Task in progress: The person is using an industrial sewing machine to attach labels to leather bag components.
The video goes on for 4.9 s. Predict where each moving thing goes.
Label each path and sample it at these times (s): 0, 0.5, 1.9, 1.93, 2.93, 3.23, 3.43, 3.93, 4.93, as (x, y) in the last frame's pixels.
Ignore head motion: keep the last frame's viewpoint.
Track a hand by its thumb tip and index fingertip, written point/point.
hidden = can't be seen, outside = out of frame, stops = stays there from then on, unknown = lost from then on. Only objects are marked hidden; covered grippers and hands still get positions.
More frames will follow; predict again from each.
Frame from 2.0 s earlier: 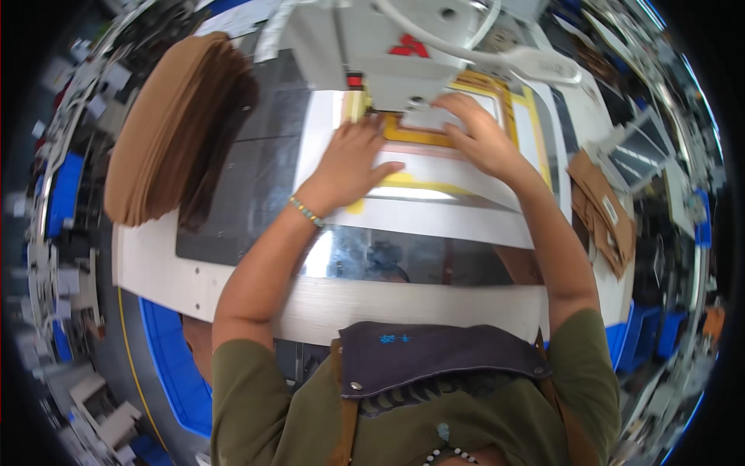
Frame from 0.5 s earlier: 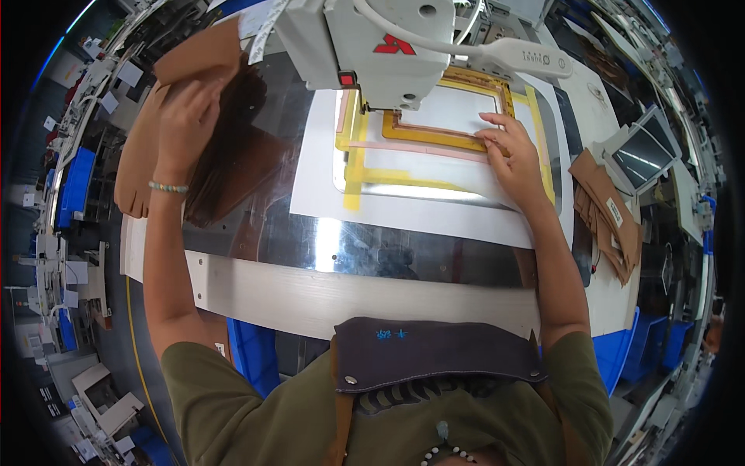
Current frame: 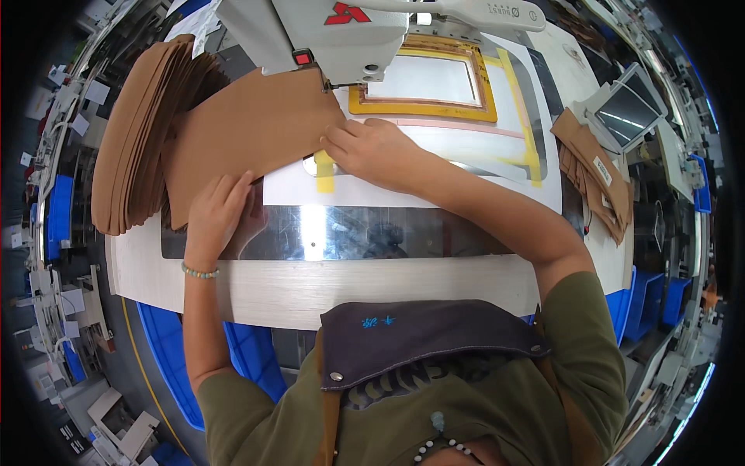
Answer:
large brown bag panel: (250, 130) (262, 123) (432, 80) (432, 81) (423, 84) (509, 99) stops
small brown pocket piece with label: (597, 163) (597, 163) (597, 163) (597, 163) (597, 163) (595, 161) (590, 164) (587, 155) (391, 80)
left hand: (241, 193)/(249, 174) (191, 205)/(197, 185) (317, 139)/(322, 113) (317, 139)/(322, 113) (306, 140)/(312, 115) (285, 122)/(285, 109) (281, 122)/(283, 110) (276, 119)/(278, 107) (353, 92)/(357, 80)
right hand: (349, 159)/(337, 148) (357, 141)/(356, 141) (511, 151)/(516, 126) (511, 151)/(516, 126) (510, 149)/(515, 129) (625, 159)/(631, 150) (606, 179)/(611, 179) (601, 162)/(605, 165) (406, 78)/(401, 72)

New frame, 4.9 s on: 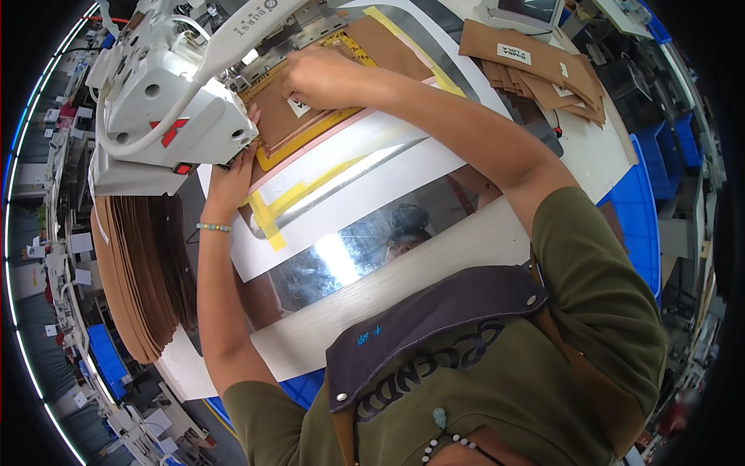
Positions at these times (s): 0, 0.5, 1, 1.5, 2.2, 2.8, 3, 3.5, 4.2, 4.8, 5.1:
small brown pocket piece with label: (291, 105) (324, 77) (320, 79) (318, 76) (329, 73) (337, 93) (315, 167) (336, 136) (333, 137) (326, 138) (311, 148)
left hand: (258, 144)/(258, 129) (250, 129)/(256, 112) (250, 132)/(253, 112) (234, 149)/(238, 130) (235, 149)/(233, 136) (211, 163)/(217, 156) (215, 175)/(220, 172) (279, 184)/(282, 161) (307, 176)/(305, 148) (322, 169)/(322, 137) (317, 171)/(316, 142)
right hand: (296, 99)/(290, 96) (299, 128)/(273, 142) (295, 133)/(270, 147) (291, 130)/(270, 143) (286, 122)/(268, 124) (293, 140)/(275, 147) (292, 152)/(274, 159) (383, 106)/(365, 95) (377, 115)/(362, 95) (364, 123)/(347, 104) (344, 135)/(332, 118)

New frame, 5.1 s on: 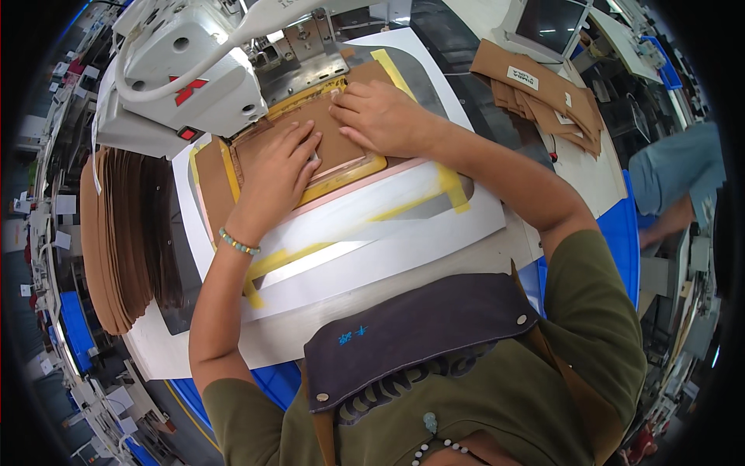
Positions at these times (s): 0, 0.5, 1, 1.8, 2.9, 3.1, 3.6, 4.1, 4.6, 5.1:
large brown bag panel: (216, 186) (216, 186) (216, 186) (216, 186) (216, 186) (216, 186) (216, 186) (216, 186) (258, 131) (304, 102)
small brown pocket piece with label: (312, 140) (272, 158) (231, 175) (227, 178) (210, 162) (208, 153) (214, 145) (226, 146) (226, 146) (286, 105)
left hand: (314, 163)/(318, 135) (294, 164)/(299, 141) (273, 166)/(277, 145) (265, 210)/(271, 182) (271, 191)/(271, 154) (267, 178)/(270, 143) (261, 153)/(261, 129) (179, 153)/(176, 147) (186, 151)/(170, 144) (220, 126)/(208, 120)
right hand: (345, 132)/(337, 114) (317, 142)/(312, 128) (292, 156)/(291, 142) (301, 214)/(288, 195) (309, 144)/(305, 138) (313, 144)/(311, 141) (313, 153)/(305, 146) (347, 211)/(325, 213) (321, 211)/(317, 197) (356, 200)/(353, 183)

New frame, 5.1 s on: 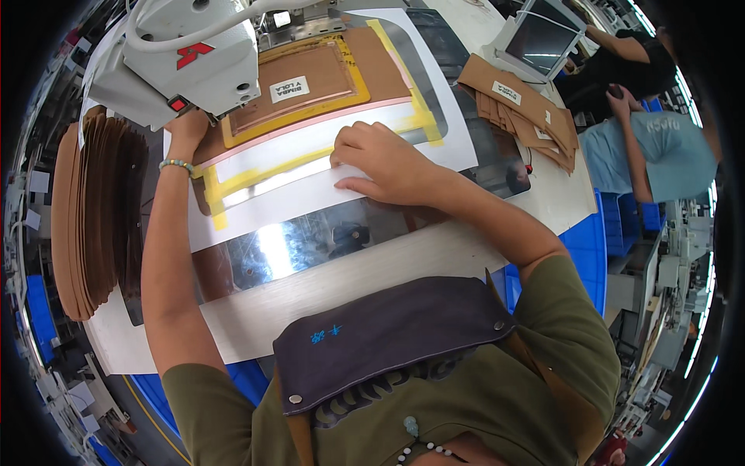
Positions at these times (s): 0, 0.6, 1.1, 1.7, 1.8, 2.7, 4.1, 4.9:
large brown bag panel: (300, 89) (199, 158) (167, 251) (165, 275) (167, 278) (211, 392) hidden hidden
small brown pocket piece with label: (289, 86) (207, 149) (171, 257) (168, 275) (170, 278) (218, 399) hidden hidden
translucent white strip: hidden hidden hidden hidden hidden hidden (352, 151) (318, 135)
left hand: (205, 104)/(193, 96) (163, 189)/(138, 168) (142, 313)/(135, 315) (143, 333)/(136, 327) (145, 338)/(138, 333) (186, 412)/(177, 423) (333, 162)/(321, 150) (287, 146)/(279, 133)
right hand: (341, 191)/(340, 174) (376, 182)/(375, 167) (396, 184)/(380, 152) (410, 167)/(399, 141) (410, 170)/(393, 138) (442, 154)/(429, 133) (369, 148)/(375, 137) (344, 129)/(340, 123)

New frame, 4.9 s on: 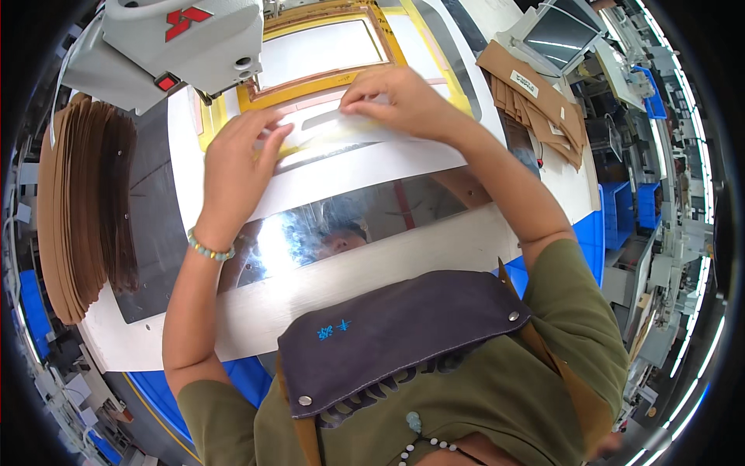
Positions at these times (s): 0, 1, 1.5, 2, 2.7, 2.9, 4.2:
translucent white strip: (320, 119) (284, 80) (319, 68) (314, 72) hidden hidden hidden
large brown bag panel: (49, 210) (49, 210) (49, 210) (49, 210) (49, 210) (40, 230) (159, 168)
left hand: (287, 132)/(277, 118) (265, 147)/(250, 111) (264, 145)/(248, 107) (265, 145)/(249, 109) (177, 133)/(164, 116) (59, 176)/(58, 169) (171, 223)/(170, 204)
right hand: (351, 114)/(345, 108) (314, 77)/(322, 67) (378, 57)/(369, 52) (381, 54)/(377, 55) (348, 60)/(324, 48) (383, 52)/(363, 39) (255, 147)/(242, 140)

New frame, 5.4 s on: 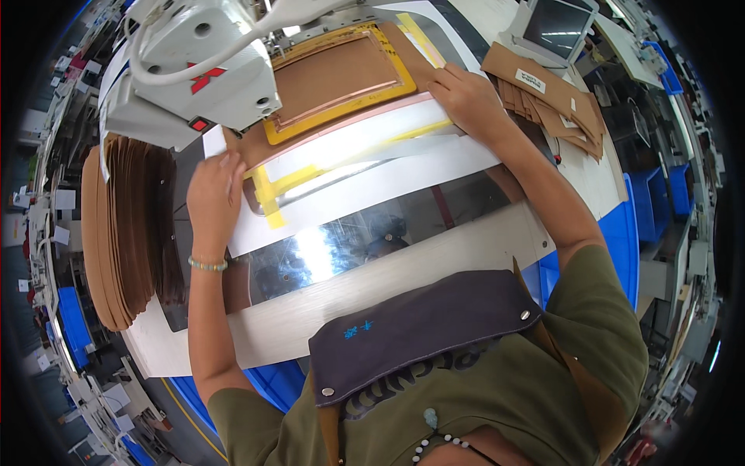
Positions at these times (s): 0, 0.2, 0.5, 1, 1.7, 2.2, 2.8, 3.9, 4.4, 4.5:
small brown pocket piece with label: (531, 80) (531, 80) (531, 80) (531, 80) (531, 80) (531, 80) (531, 80) (520, 75) (508, 73) (508, 72)
left hand: (239, 169)/(225, 144) (256, 188)/(246, 158) (252, 182)/(246, 154) (262, 182)/(256, 151) (253, 183)/(250, 158) (258, 182)/(250, 157) (262, 185)/(250, 159) (255, 183)/(244, 159) (204, 185)/(196, 165) (204, 184)/(196, 164)
right hand: (442, 95)/(441, 95) (439, 91)/(434, 87) (450, 97)/(445, 91) (440, 111)/(438, 86) (440, 114)/(436, 89) (450, 107)/(445, 82) (448, 110)/(445, 86) (514, 72)/(525, 72) stops

